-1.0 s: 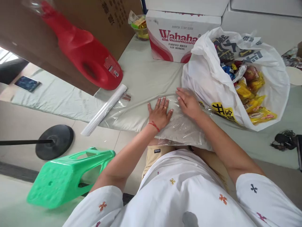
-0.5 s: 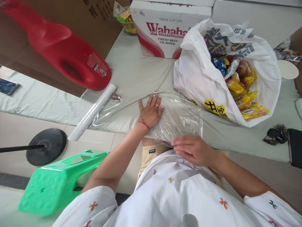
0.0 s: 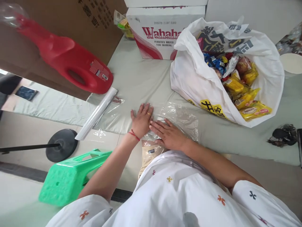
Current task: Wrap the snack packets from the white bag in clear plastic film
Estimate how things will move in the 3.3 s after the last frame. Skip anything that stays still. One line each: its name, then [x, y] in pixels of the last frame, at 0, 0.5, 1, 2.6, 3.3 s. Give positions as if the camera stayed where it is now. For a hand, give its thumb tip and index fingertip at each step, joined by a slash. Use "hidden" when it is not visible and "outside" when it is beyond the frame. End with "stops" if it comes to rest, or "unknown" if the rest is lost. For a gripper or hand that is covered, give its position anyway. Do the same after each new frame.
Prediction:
clear plastic film sheet: [172, 123] [173, 132] [171, 133] [169, 126] [170, 125]
left hand: [150, 117]/[153, 108] [149, 111]/[153, 106] [166, 111]/[161, 112] unknown
right hand: [155, 141]/[149, 128] [155, 140]/[150, 130] [156, 140]/[150, 130] [156, 139]/[146, 134] [193, 120]/[190, 123]

